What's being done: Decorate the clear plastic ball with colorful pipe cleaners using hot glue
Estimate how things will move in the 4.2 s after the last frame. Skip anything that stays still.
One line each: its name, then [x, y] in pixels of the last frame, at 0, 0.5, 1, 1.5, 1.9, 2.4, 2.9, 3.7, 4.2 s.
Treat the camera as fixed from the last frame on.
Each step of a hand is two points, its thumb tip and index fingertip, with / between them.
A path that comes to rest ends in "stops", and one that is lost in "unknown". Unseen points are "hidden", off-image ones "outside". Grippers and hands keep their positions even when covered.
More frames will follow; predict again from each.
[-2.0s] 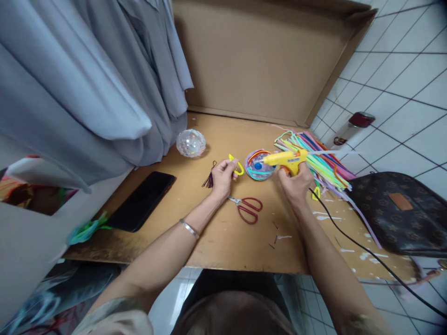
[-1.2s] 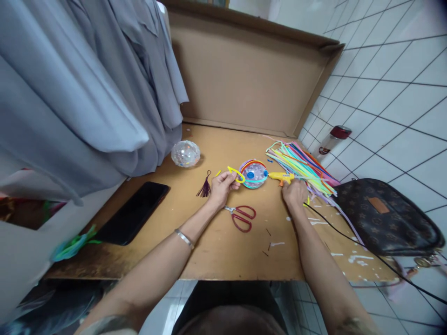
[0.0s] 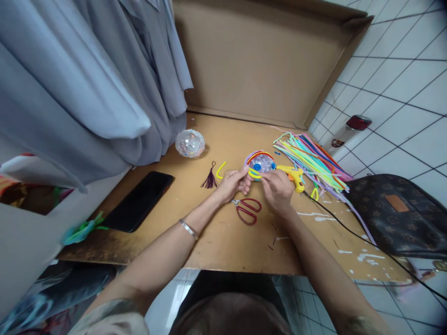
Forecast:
left hand: [251, 166]/[249, 181] [253, 170]/[248, 162] [260, 174]/[259, 165] [255, 168]/[253, 166] [256, 169]/[256, 166] [254, 168]/[254, 169] stops
right hand: [262, 177]/[257, 178] [266, 169]/[267, 174] [261, 170]/[263, 176] [259, 168]/[261, 174] [260, 168]/[261, 172] [259, 170]/[262, 176] [256, 172]/[258, 178] stops

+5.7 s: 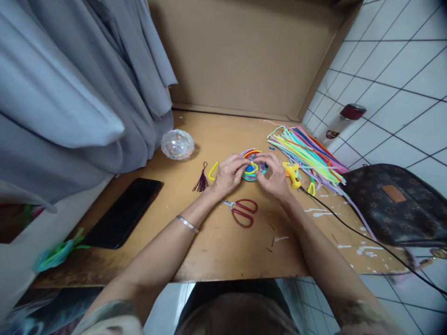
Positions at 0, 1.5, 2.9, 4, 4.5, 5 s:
left hand: [246, 165]/[251, 165] [244, 171]/[239, 165] stops

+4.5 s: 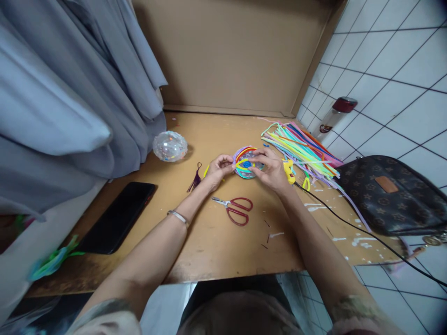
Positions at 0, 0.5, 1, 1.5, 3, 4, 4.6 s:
right hand: [248, 167]/[246, 162] [248, 167]/[246, 162] [248, 167]/[247, 162] [249, 166]/[245, 162] [250, 163]/[251, 154] [250, 165]/[260, 154] [250, 165]/[258, 158]

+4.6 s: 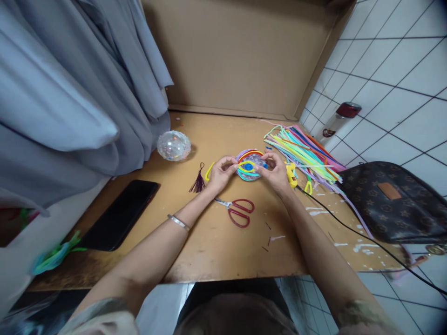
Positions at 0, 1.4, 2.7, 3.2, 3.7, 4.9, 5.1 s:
left hand: [241, 167]/[236, 166] [239, 166]/[240, 165] [242, 170]/[242, 164] [243, 174]/[243, 162] [248, 174]/[240, 162] [252, 174]/[241, 163] [252, 173]/[240, 163]

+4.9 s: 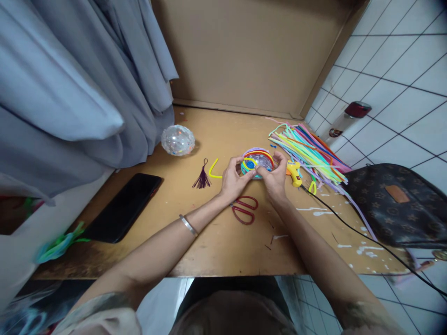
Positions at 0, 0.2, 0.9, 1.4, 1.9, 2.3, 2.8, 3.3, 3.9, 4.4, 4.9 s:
left hand: [256, 171]/[245, 160] [257, 170]/[245, 160] [257, 169]/[245, 160] [257, 170]/[247, 159] [254, 167]/[246, 160] [252, 166]/[246, 161] [251, 166]/[245, 162] [252, 167]/[245, 162] [248, 163]/[242, 162] stops

